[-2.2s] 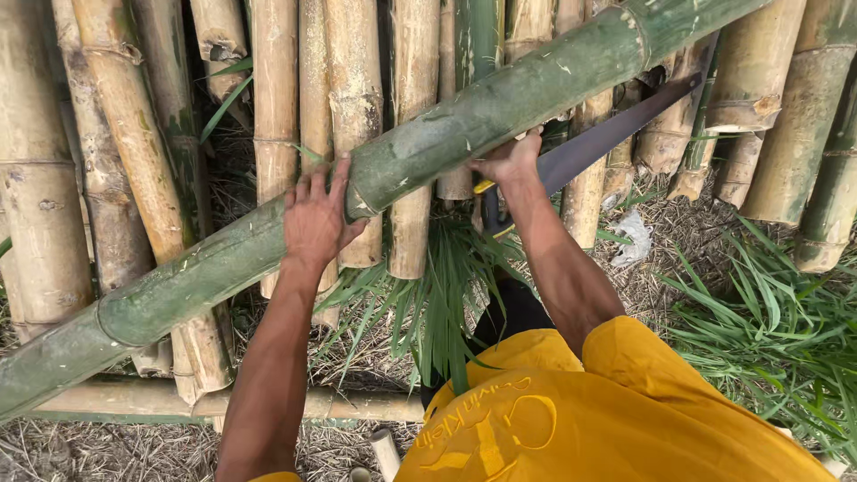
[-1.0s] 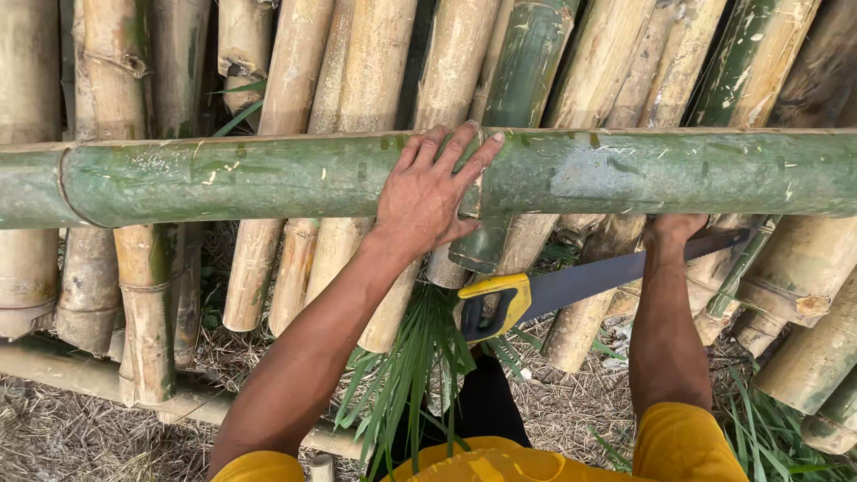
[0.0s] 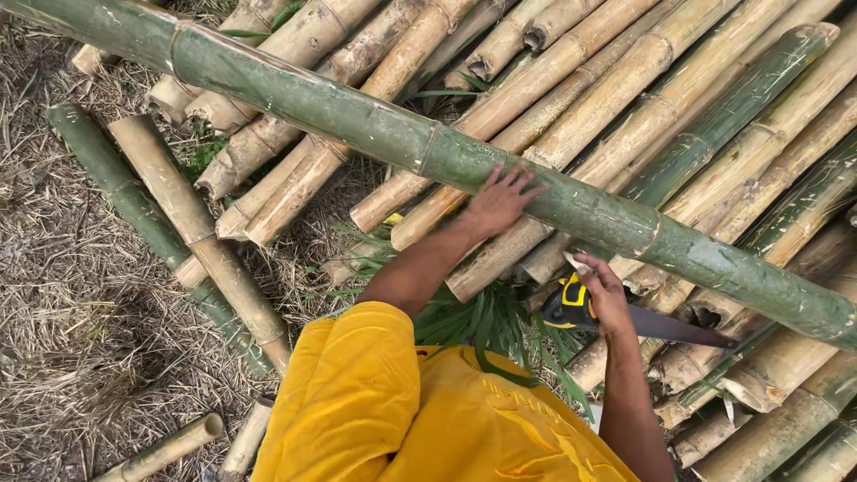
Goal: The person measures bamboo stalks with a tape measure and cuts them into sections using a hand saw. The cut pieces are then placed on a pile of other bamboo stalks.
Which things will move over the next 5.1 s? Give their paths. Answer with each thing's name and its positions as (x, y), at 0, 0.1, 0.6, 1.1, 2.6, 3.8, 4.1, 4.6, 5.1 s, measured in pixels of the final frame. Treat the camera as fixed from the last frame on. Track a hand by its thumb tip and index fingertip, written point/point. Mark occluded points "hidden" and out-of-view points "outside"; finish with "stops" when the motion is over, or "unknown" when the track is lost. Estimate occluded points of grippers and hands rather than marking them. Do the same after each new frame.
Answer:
long green bamboo pole: (462, 161) (460, 183) (460, 183) (460, 183) (719, 237) (714, 239) (726, 246) (739, 254) (712, 246)
yellow and black tape measure: (576, 291) (565, 285) (574, 318) (558, 276) (631, 271) (616, 278) (536, 309) (558, 350) (631, 312)
left hand: (524, 210)/(545, 186) (525, 240)/(540, 224) (432, 223)/(430, 216) (362, 153)/(369, 152) (594, 226)/(585, 181) (591, 226)/(581, 186) (592, 225)/(581, 185) (586, 226)/(580, 188) (584, 226)/(583, 189)
right hand: (581, 272)/(577, 259) (564, 265)/(558, 250) (559, 302)/(554, 289) (547, 255)/(541, 262) (620, 238)/(635, 243) (598, 261)/(605, 258) (508, 287)/(506, 278) (539, 317)/(537, 328) (650, 292)/(647, 299)

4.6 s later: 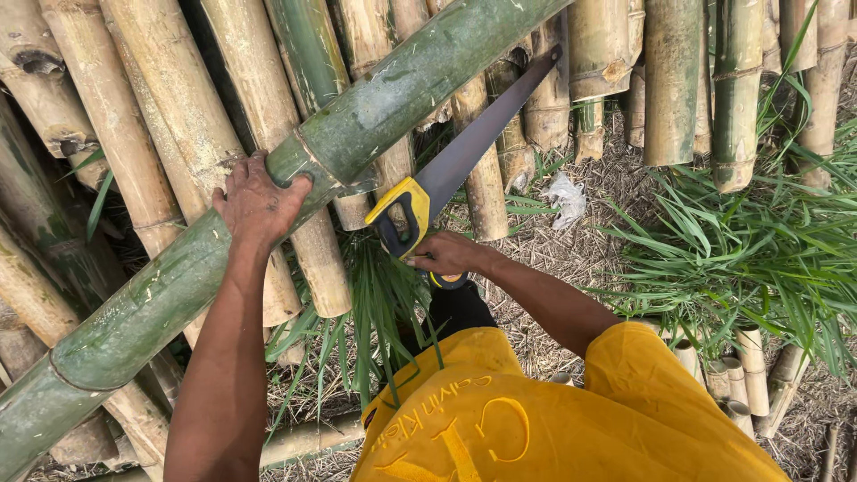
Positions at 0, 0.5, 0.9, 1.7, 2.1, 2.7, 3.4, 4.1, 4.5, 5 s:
long green bamboo pole: (355, 127) (365, 115) (359, 117) (357, 101) (354, 111) (335, 125) (328, 125) (321, 119) (331, 121) (332, 114)
yellow-handled hand saw: (455, 161) (455, 161) (455, 161) (499, 225) (362, 223) (376, 262) (371, 265) (371, 272) (322, 219) (312, 193)
yellow and black tape measure: (449, 277) (479, 107) (470, 103) (444, 91) stops
left hand: (309, 183)/(259, 152) (306, 189)/(259, 156) (306, 188)/(256, 156) (305, 156)/(262, 132) (310, 157)/(270, 134) (312, 159)/(273, 131) (311, 151)/(279, 139) (324, 190)/(271, 124) (331, 190)/(277, 124) (330, 186)/(277, 124)
right hand: (411, 263)/(427, 261) (472, 68)/(481, 71) (469, 118)/(473, 120) (454, 288)/(461, 288) (445, 318)/(453, 300) (454, 365)/(458, 350) (447, 354)/(448, 330) (445, 365)/(445, 347) (408, 310)/(412, 298) (404, 282)/(411, 276)

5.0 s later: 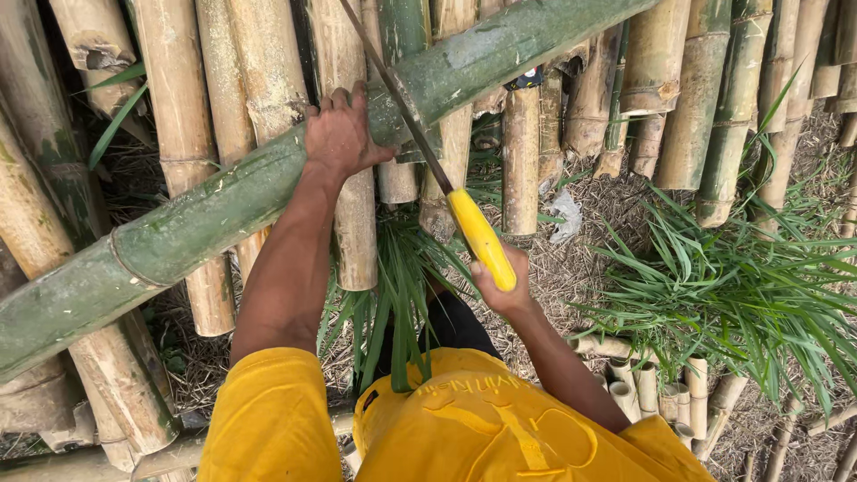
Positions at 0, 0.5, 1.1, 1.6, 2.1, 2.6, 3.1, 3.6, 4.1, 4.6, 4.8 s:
long green bamboo pole: (435, 83) (436, 91) (439, 90) (445, 87) stops
yellow-handled hand saw: (428, 154) (422, 136) (455, 203) (442, 169) (421, 117) (407, 94) (426, 126) (471, 218) (496, 268) (485, 251) (449, 188)
left hand: (395, 157)/(354, 81) (400, 162)/(361, 86) (398, 160)/(359, 83) (401, 160)/(361, 85) (409, 167)/(373, 89) (403, 165)/(367, 84) (410, 160)/(370, 84) (405, 151)/(366, 81) (401, 155)/(360, 100) (407, 157)/(364, 83) (404, 158)/(365, 89)
right hand: (474, 263)/(476, 259) (455, 228)/(462, 231) (501, 313)/(499, 304) (482, 270)/(486, 267) (456, 214)/(458, 213) (435, 188)/(440, 191) (456, 210)/(462, 215) (521, 326)/(518, 299) (546, 377)/(541, 352) (531, 365)/(527, 346) (491, 285)/(487, 275)

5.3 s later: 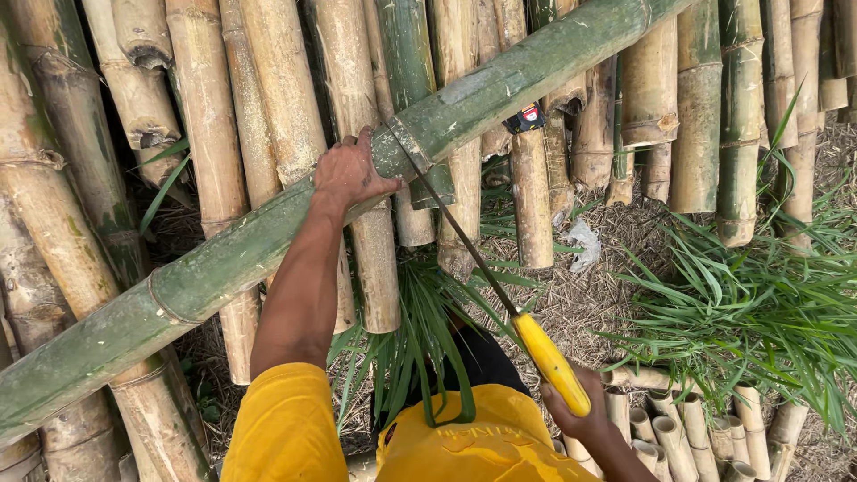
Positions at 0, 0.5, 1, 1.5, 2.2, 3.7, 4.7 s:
long green bamboo pole: (439, 123) (440, 113) (440, 119) (446, 115) (437, 106) (445, 105) (468, 106)
yellow-handled hand saw: (489, 277) (495, 284) (497, 283) (479, 254) (489, 261) (486, 272) (441, 208)
right hand: (545, 382)/(540, 350) (540, 377)/(538, 359) (548, 390)/(545, 377) (525, 352)/(520, 336) (538, 356)/(532, 339) (534, 369)/(529, 360) (476, 295)/(476, 283)

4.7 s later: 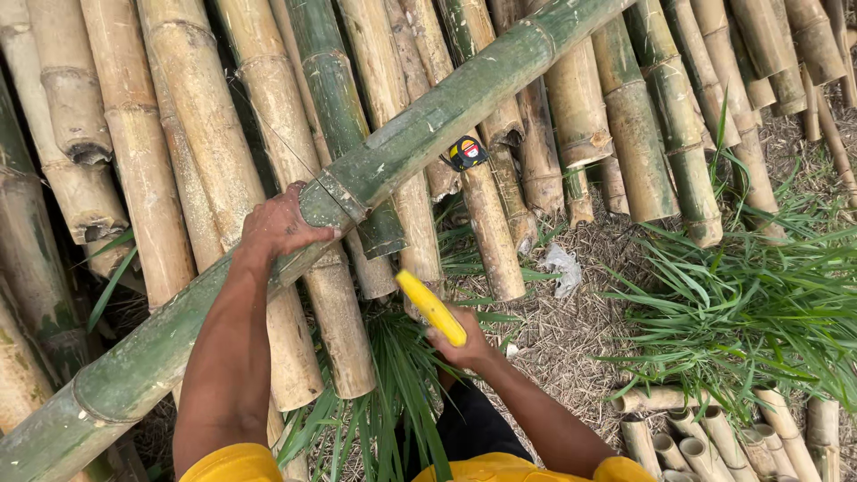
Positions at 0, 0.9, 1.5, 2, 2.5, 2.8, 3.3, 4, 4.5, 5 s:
long green bamboo pole: (388, 158) (391, 148) (406, 134) (406, 137) (405, 135) (387, 146) (376, 154) (380, 158) (478, 133) (478, 133)
short green and tan bamboo section: hidden hidden hidden hidden hidden hidden hidden hidden (163, 332) (209, 302)
yellow-handled hand saw: (382, 254) (385, 253) (366, 227) (460, 326) (490, 354) (346, 192) (405, 275) (356, 211) (371, 249) (353, 242)
left hand: (331, 243)/(296, 189) (334, 242)/(296, 180) (335, 239)/(299, 176) (336, 236)/(302, 171) (335, 233)/(301, 169) (332, 236)/(293, 166) (330, 238)/(292, 169) (324, 237)/(285, 169) (313, 244)/(274, 177) (302, 253)/(267, 186)
right hand: (431, 331)/(429, 319) (429, 327)/(432, 322) (414, 310)/(417, 303) (507, 402)/(500, 382) (540, 438)/(533, 419) (392, 271)/(399, 268) (465, 354)/(465, 354) (405, 288)/(410, 286) (410, 322)/(412, 316) (397, 326)/(399, 321)

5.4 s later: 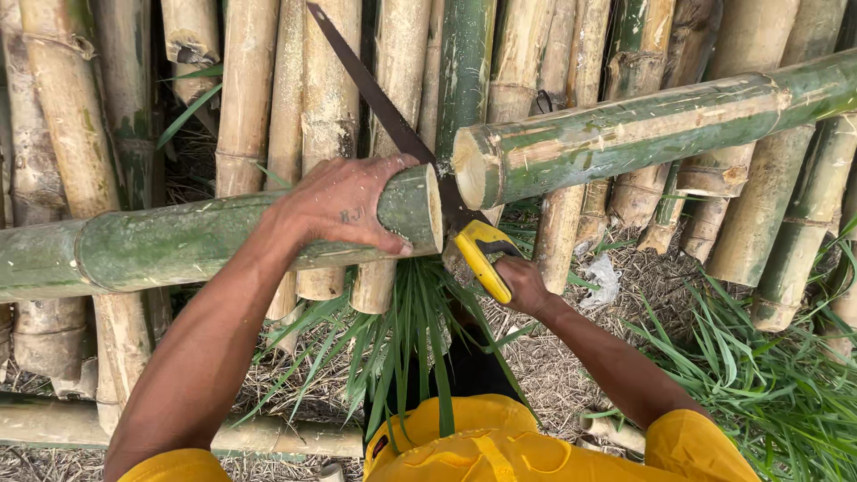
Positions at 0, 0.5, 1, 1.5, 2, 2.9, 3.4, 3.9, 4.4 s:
long green bamboo pole: (656, 129) (656, 129) (656, 129) (656, 129) (656, 129) (656, 129) (656, 129) (656, 129) (781, 140)
short green and tan bamboo section: (214, 241) (207, 285) (226, 279) (285, 287) (234, 388) outside hidden hidden hidden
yellow-handled hand saw: (422, 158) (367, 136) (343, 179) stops
left hand: (394, 254)/(408, 162) (411, 321)/(419, 232) (388, 264)/(315, 243) (293, 308)/(311, 260) (250, 424)/(263, 380) (327, 441)/(329, 434) (271, 338)/(276, 336) (366, 244)/(359, 219) (438, 214)/(439, 166)
right hand: (483, 282)/(491, 276) (498, 191)/(485, 170) (455, 218)/(437, 226) (491, 277)/(487, 244) (406, 340)/(397, 328) (346, 338)/(346, 328) (457, 261)/(454, 254) (505, 295)/(496, 289) (480, 263)/(475, 259)

